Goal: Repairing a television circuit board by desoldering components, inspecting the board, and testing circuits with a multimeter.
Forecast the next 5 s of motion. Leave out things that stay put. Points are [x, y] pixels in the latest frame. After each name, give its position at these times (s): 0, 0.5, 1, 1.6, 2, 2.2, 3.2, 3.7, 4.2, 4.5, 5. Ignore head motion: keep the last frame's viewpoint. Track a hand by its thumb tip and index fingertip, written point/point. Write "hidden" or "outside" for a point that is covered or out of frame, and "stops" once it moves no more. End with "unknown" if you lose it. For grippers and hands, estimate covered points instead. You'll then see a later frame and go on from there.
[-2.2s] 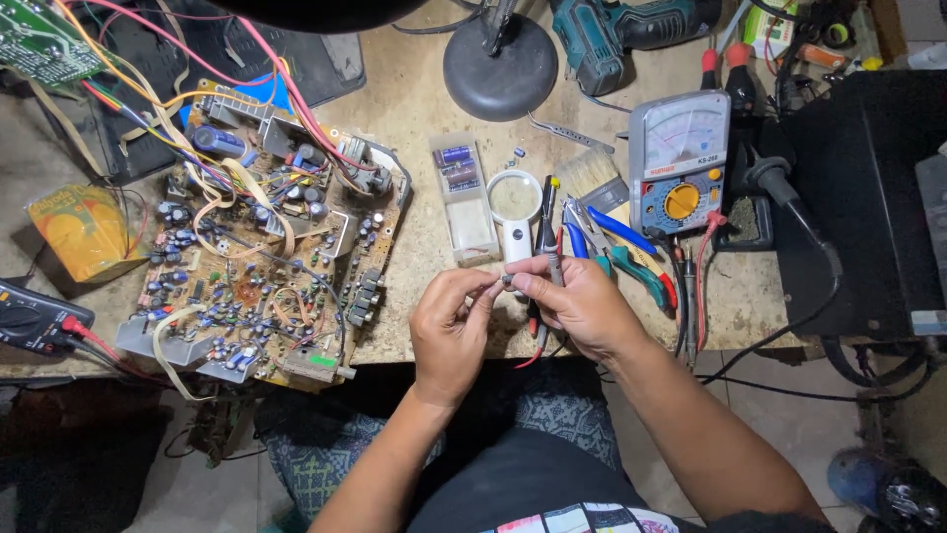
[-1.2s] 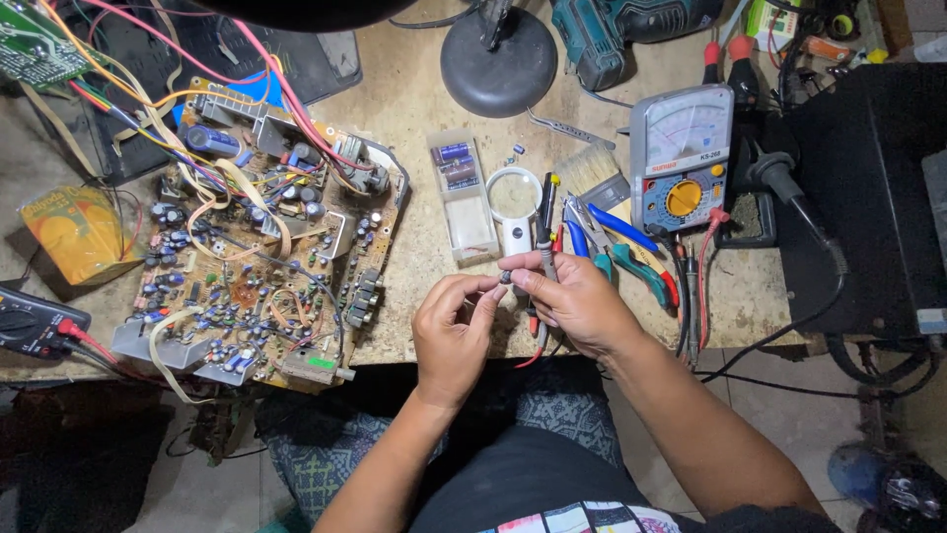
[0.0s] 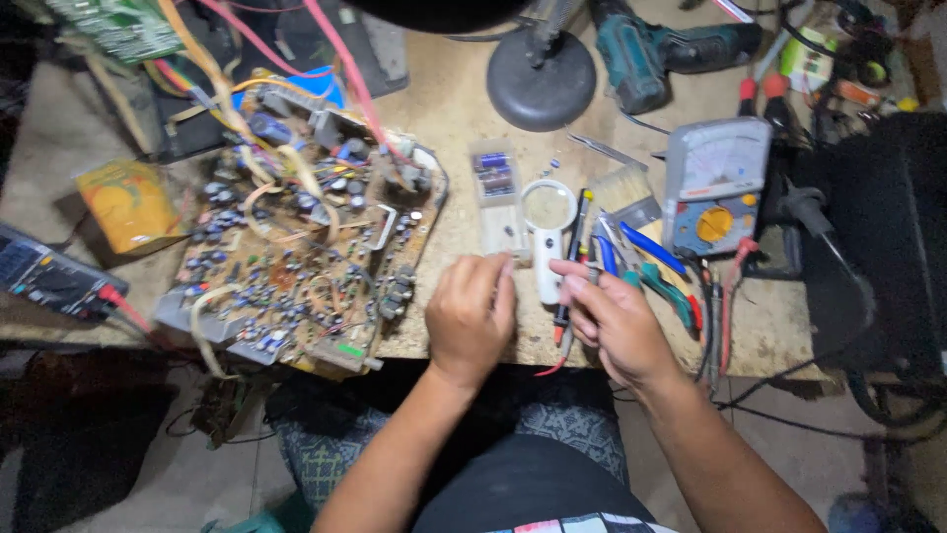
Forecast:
gray test probe with black tip and lead: [577, 274] [590, 325] [535, 360] stops
left hand: [508, 272]/[506, 265] [77, 406]/[68, 399] [46, 294]/[29, 300] [28, 315]/[25, 308] [14, 312]/outside [25, 307]/outside [14, 288]/outside [19, 282]/outside stops
right hand: [576, 282]/[556, 265] [584, 340]/[563, 335] [520, 381]/[510, 365] stops

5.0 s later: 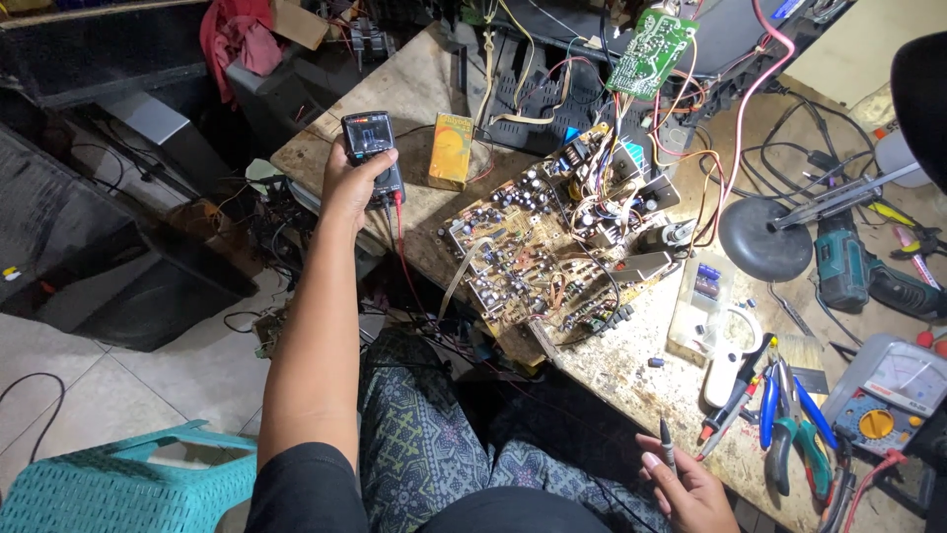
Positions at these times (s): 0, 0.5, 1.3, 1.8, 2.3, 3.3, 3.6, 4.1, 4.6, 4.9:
black digital multimeter: [371, 155] [372, 155] [381, 172] stops
gray test probe with black tip and lead: [667, 450] [667, 450] hidden hidden outside [774, 450] [795, 460] [735, 433] [700, 485] [786, 433]
gray test probe with red tip and lead: [727, 422] [727, 422] [727, 422] [727, 422] [727, 422] [727, 422] [771, 430] [719, 402] [660, 439] [621, 431]
left hand: [393, 153]/[372, 140] [392, 150]/[373, 138] [328, 284]/[321, 277] [426, 375]/[424, 366] [579, 452]/[568, 453] [648, 494]/[628, 491] [691, 369]/[695, 355] [691, 375]/[686, 367] [702, 416]/[724, 398] [709, 406]/[717, 393]
right hand: [649, 459]/[638, 439] [647, 458]/[637, 441] [768, 489]/[751, 471] unknown

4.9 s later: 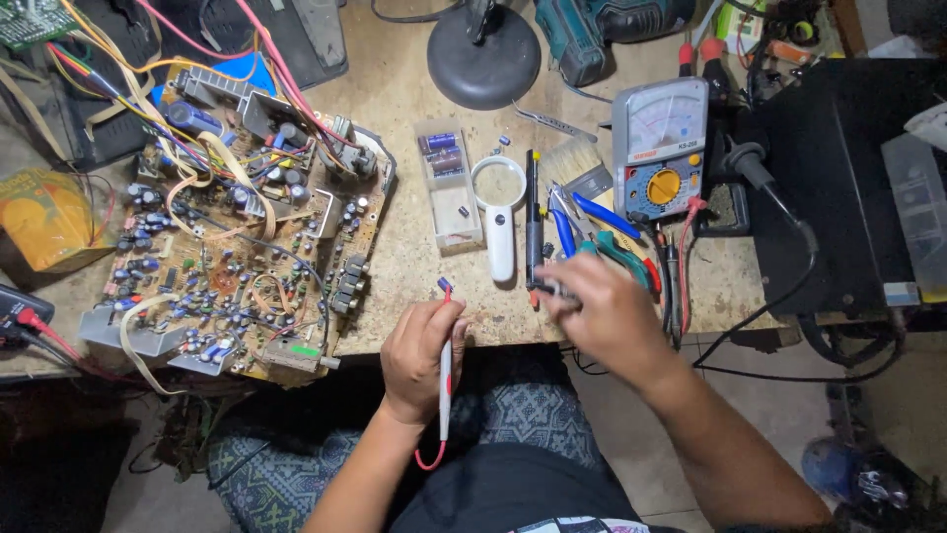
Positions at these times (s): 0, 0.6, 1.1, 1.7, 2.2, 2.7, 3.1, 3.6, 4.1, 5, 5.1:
small blue capacitor: [444, 284] [444, 284] [444, 284] [444, 284] [444, 284] [444, 284] [444, 284] [444, 284] [444, 284] [465, 270] [465, 270]
gray test probe with black tip and lead: [556, 289] [563, 224] [549, 204] [624, 175] [536, 204] [529, 128] [608, 169] [511, 287] [534, 277] [535, 250] [536, 249]
gray test probe with red tip and lead: [445, 373] [471, 297] [500, 321] [468, 344] [464, 384] [501, 370] [522, 360] [450, 377] [426, 314] [431, 280] [430, 278]
white magnifying glass: [499, 210] [499, 210] [497, 210] [484, 209] [473, 252] [512, 257] [526, 218] [524, 191] stops
black and yellow desoldering pump: [533, 227] [533, 227] [531, 226] [593, 155] [587, 152] [589, 158] stops
left hand: [467, 321]/[467, 303] [479, 237]/[458, 246] [522, 269]/[491, 266] [480, 264]/[465, 277] [475, 317]/[453, 344] [514, 317]/[498, 337] [531, 300]/[516, 297] [443, 324]/[437, 309] [454, 288]/[449, 273] [457, 276]/[459, 264] [457, 277]/[459, 263]
right hand: [536, 307]/[532, 287] [549, 235]/[558, 220] [535, 218]/[540, 188] [600, 200]/[620, 171] [558, 221]/[555, 211] [536, 156]/[545, 154] [610, 191]/[603, 139] [489, 280]/[493, 262] [507, 264]/[499, 235] [495, 253]/[489, 256] [494, 253]/[488, 257]

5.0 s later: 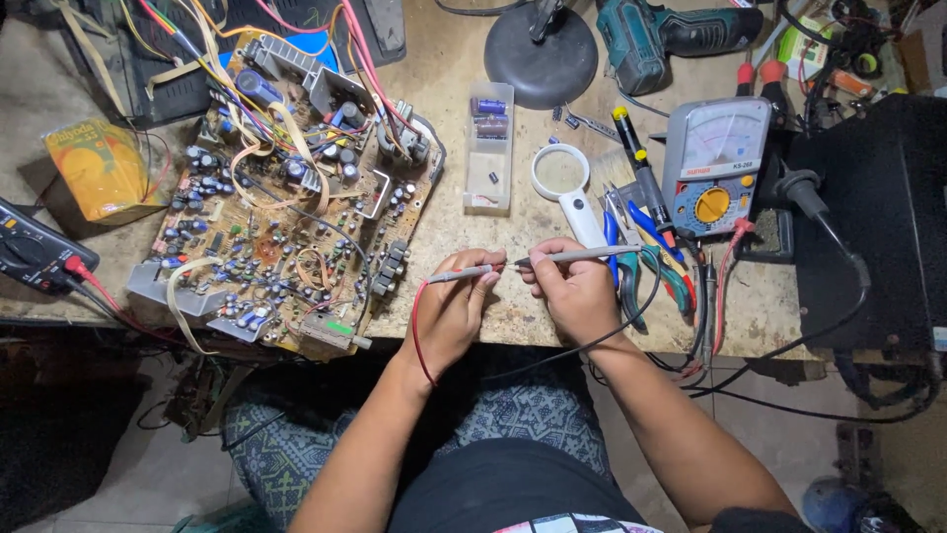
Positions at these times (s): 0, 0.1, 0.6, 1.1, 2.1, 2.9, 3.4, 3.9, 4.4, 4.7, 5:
left hand: [501, 274]/[503, 261] [501, 274]/[503, 261] [502, 275]/[502, 263] [494, 277]/[493, 266] [484, 287]/[492, 279] [495, 280]/[494, 272] [493, 280]/[492, 272] [486, 283]/[490, 273] stops

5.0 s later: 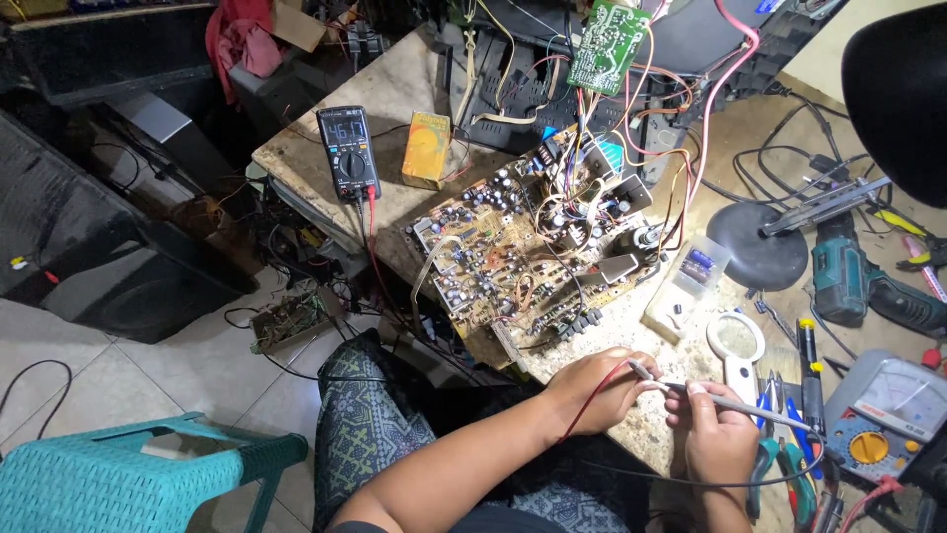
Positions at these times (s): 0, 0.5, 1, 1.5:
gray test probe with black tip and lead: [731, 406] [732, 404] [679, 435] [719, 393]
gray test probe with red tip and lead: [642, 370] [641, 370] [662, 405] [701, 404]
left hand: [649, 384]/[654, 380] [648, 383]/[655, 378] [644, 401]/[657, 388] [664, 380]/[681, 368]
right hand: [693, 385]/[687, 389] [692, 385]/[687, 388] [653, 408]/[665, 386] [717, 402]/[700, 384]

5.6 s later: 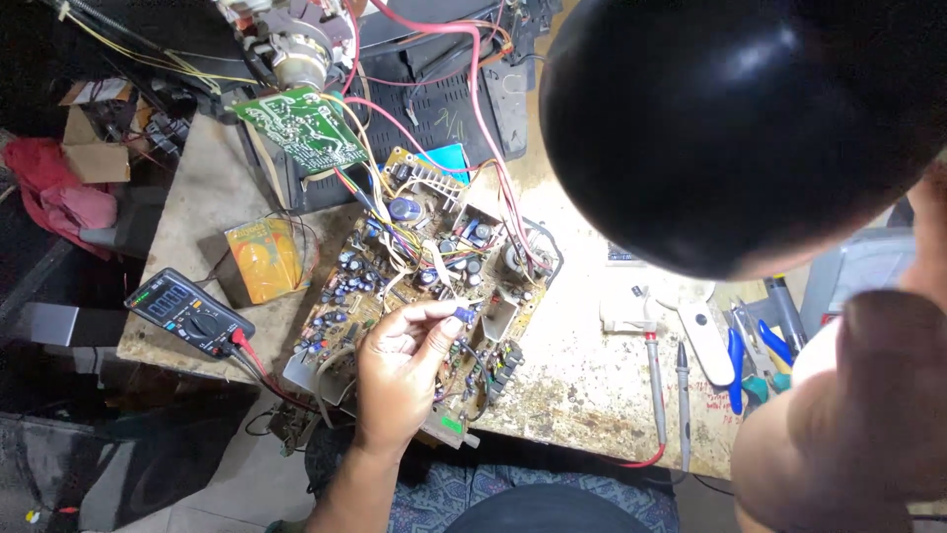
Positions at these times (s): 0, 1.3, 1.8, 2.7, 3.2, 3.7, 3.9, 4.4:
small blue capacitor: [463, 314] [489, 354] hidden hidden [483, 289] [476, 282] [475, 283] hidden
left hand: [455, 324]/[455, 306] [488, 359]/[489, 348] [481, 286]/[489, 285] [485, 279]/[486, 284] [471, 287]/[479, 284] [466, 282]/[466, 277] [465, 283]/[465, 278] [482, 280]/[478, 294]
right hand: [884, 286]/[888, 225] [545, 351]/[540, 354] [551, 320]/[567, 288] [544, 319]/[547, 286] stops

